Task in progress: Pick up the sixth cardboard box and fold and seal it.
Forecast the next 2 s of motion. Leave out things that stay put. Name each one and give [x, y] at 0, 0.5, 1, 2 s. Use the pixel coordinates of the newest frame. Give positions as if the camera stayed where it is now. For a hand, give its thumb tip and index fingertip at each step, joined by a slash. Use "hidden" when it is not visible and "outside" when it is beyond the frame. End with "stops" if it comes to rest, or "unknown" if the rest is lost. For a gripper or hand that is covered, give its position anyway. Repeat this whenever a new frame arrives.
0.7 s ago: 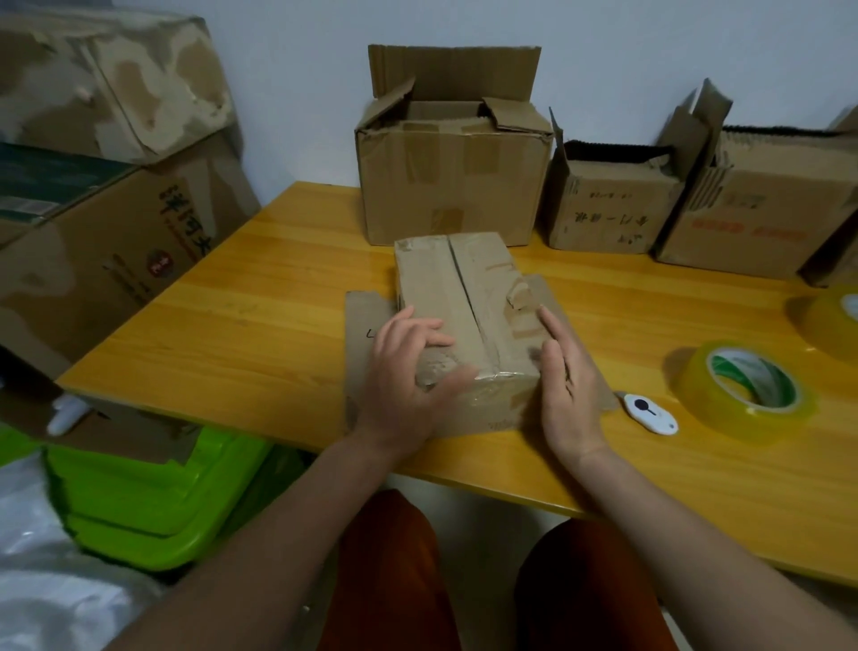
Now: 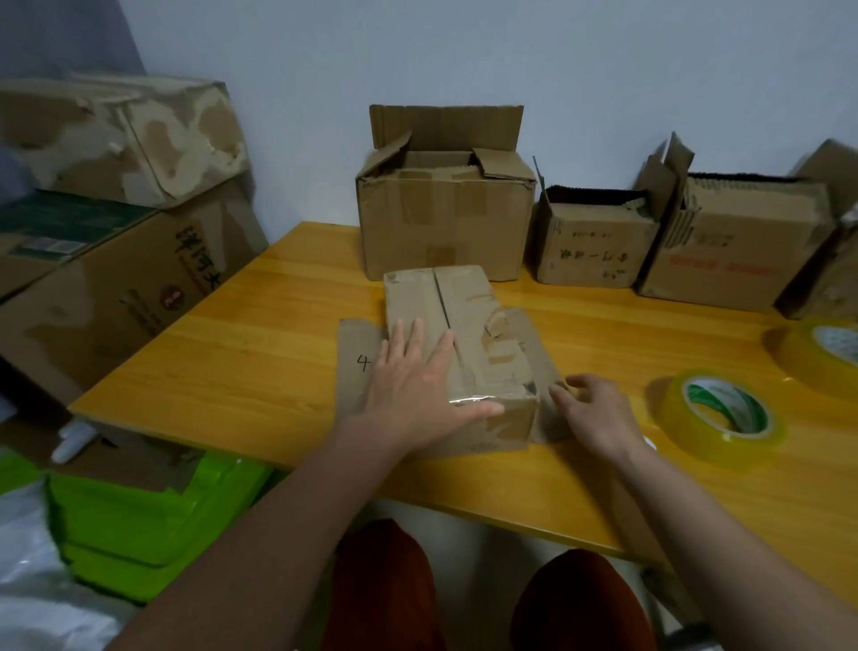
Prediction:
small brown cardboard box with handwritten numbers: [453, 356] [442, 345] [455, 269] [320, 338]
left hand: [500, 406]/[448, 324] [436, 380]/[417, 315] [388, 309]/[358, 299] [246, 322]/[168, 312]
right hand: [552, 384]/[565, 380] [545, 346]/[558, 350] [490, 277]/[489, 277] [391, 411]/[385, 328]

